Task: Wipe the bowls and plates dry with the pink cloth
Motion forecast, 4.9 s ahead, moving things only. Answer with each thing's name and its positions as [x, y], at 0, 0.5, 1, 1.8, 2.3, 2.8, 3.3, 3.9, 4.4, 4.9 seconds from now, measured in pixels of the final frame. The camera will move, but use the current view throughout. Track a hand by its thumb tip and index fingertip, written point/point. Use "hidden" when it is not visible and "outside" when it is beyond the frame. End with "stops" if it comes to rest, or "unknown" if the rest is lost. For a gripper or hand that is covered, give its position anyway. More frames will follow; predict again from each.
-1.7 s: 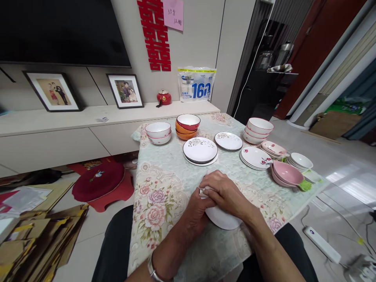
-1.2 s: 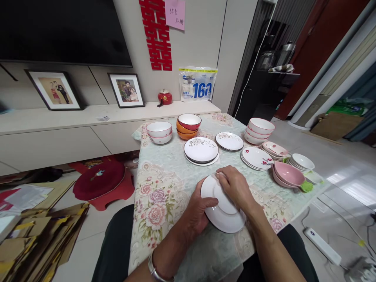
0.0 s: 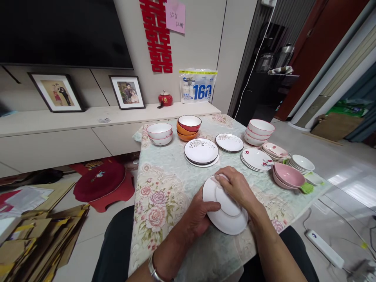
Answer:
white floral plate with dark rim: [226, 205] [224, 204] [223, 200] [224, 204] [220, 195] [225, 205] [225, 205] [221, 198] [223, 200] [224, 203]
pink cloth: [219, 180] [207, 190] [227, 177] [216, 180] [224, 178] [209, 186] [207, 193] [214, 180] [224, 180] [205, 192]
left hand: [223, 207]/[220, 183] [224, 206]/[219, 185] [220, 200]/[215, 180] [221, 205]/[217, 181] [220, 199]/[212, 177] [222, 208]/[219, 184] [223, 206]/[218, 184] [219, 202]/[213, 178] [219, 199]/[215, 179] [222, 208]/[219, 188]
right hand: [219, 177]/[215, 178] [209, 184]/[206, 184] [227, 173]/[225, 176] [218, 178]/[214, 177] [223, 174]/[221, 174] [212, 183]/[207, 182] [209, 186]/[204, 186] [216, 179]/[213, 177] [224, 175]/[222, 177] [207, 187]/[202, 186]

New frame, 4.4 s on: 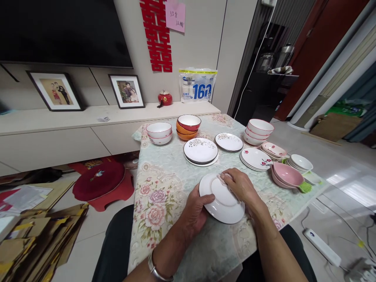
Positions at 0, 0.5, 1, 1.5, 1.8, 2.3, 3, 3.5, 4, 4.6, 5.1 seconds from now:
white floral plate with dark rim: [222, 199] [223, 202] [222, 202] [221, 197] [221, 200] [222, 202] [221, 201] [219, 198] [216, 193] stops
pink cloth: [223, 179] [205, 191] [203, 192] [221, 177] [201, 191] [205, 190] [200, 197] [208, 192] [214, 188] [209, 183] [205, 182]
left hand: [218, 198]/[214, 178] [222, 207]/[218, 187] [220, 205]/[217, 186] [216, 202]/[211, 178] [217, 206]/[214, 186] [214, 208]/[214, 182] [200, 178]/[210, 177] [195, 177]/[208, 175] [195, 176]/[210, 173] stops
right hand: [223, 175]/[221, 176] [206, 186]/[201, 186] [206, 186]/[202, 186] [222, 175]/[220, 175] [202, 189]/[196, 189] [208, 184]/[203, 184] [201, 193]/[196, 192] [199, 195]/[193, 188] [215, 182]/[215, 181] [211, 180]/[211, 172] [200, 188]/[202, 172]

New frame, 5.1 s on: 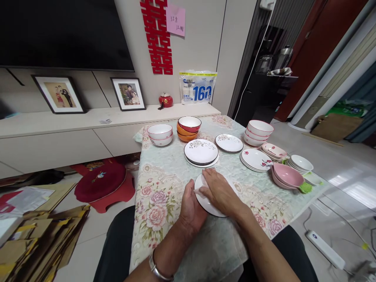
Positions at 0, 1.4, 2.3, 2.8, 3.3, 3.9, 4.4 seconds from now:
pink cloth: [205, 183] [208, 207] [241, 179] [238, 170] [222, 172] [216, 175] [213, 200]
left hand: [197, 179]/[211, 174] [194, 176]/[211, 174] [211, 186]/[211, 178] [211, 187]/[209, 179] [212, 204]/[212, 179] [211, 208]/[214, 180] [205, 180]/[215, 180]
right hand: [201, 189]/[202, 173] [224, 207]/[204, 190] [231, 177]/[231, 166] [230, 174]/[233, 160] [220, 180]/[215, 173] [217, 182]/[212, 171] [220, 204]/[208, 196]

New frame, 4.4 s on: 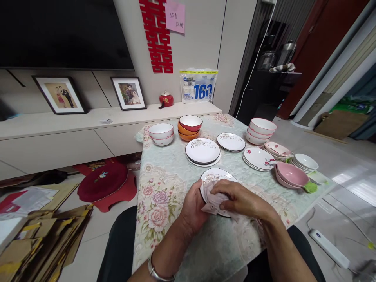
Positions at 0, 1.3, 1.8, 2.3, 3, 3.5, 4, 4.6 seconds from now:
white floral plate with dark rim: [220, 193] [221, 193] [218, 193] [222, 197] [217, 188] [224, 203] [216, 187] [217, 194]
pink cloth: [215, 201] [223, 176] [222, 205] [217, 167] [230, 177] [226, 175] [232, 176] [227, 173]
left hand: [207, 181]/[217, 180] [210, 203]/[209, 176] [208, 186]/[207, 175] [212, 206]/[209, 175] [212, 193]/[202, 171] [218, 193]/[218, 185] [208, 183]/[208, 174] [206, 186]/[205, 180]
right hand: [223, 204]/[210, 196] [225, 181]/[222, 180] [230, 208]/[221, 204] [226, 177]/[216, 168] [230, 175]/[227, 172] [229, 177]/[222, 167] [230, 174]/[228, 172] [228, 176]/[225, 174]

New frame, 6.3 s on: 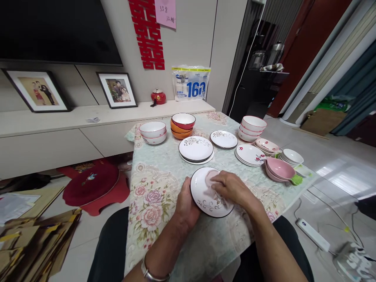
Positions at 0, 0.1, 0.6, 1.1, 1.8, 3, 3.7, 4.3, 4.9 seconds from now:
white floral plate with dark rim: [212, 193] [213, 192] [213, 195] [213, 193] [213, 192] [213, 193] [209, 198] [202, 203] [200, 201]
pink cloth: [212, 181] [214, 174] [199, 174] [207, 175] [217, 174] [207, 174] [213, 178] [202, 176] [199, 174]
left hand: [193, 177]/[207, 173] [194, 177]/[206, 173] [195, 177]/[205, 174] [194, 178]/[202, 174] [194, 178]/[199, 176] [199, 180]/[200, 174] [198, 198]/[193, 182] [190, 219]/[185, 183] [188, 218]/[185, 178]
right hand: [213, 185]/[209, 187] [213, 178]/[212, 179] [203, 181]/[198, 177] [207, 180]/[208, 181] [214, 178]/[217, 178] [208, 179]/[205, 176] [215, 183]/[212, 182] [204, 178]/[203, 179] [201, 179]/[198, 179]

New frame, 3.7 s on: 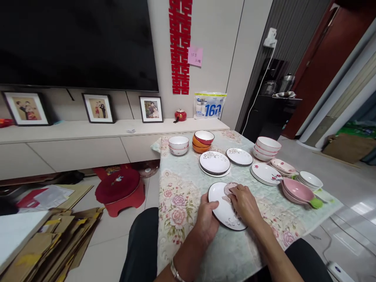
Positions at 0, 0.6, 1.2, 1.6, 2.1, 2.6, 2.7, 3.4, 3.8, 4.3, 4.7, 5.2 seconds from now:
white floral plate with dark rim: [229, 206] [223, 209] [221, 207] [219, 204] [217, 205] [219, 205] [219, 205] [219, 204] [218, 204] [218, 204] [218, 203] [211, 194]
pink cloth: [230, 190] [221, 187] [218, 184] [213, 196] [221, 198] [227, 187] [230, 192] [211, 203] [210, 185] [226, 195] [223, 181] [229, 198]
left hand: [219, 204]/[213, 191] [214, 220]/[207, 190] [213, 219]/[207, 186] [212, 219]/[204, 186] [213, 217]/[207, 187] [213, 217]/[206, 188] [213, 217]/[206, 188] [207, 198]/[211, 190] [200, 195]/[206, 187] [210, 199]/[206, 189] [214, 206]/[204, 188] [211, 203]/[199, 183]
right hand: [232, 194]/[229, 194] [222, 188]/[221, 190] [221, 189]/[217, 189] [214, 201]/[209, 202] [221, 200]/[220, 200] [227, 192]/[226, 192] [230, 197]/[230, 197] [213, 210]/[209, 207] [209, 191]/[207, 189] [227, 202]/[224, 201] [224, 186]/[221, 182] [227, 196]/[225, 189]

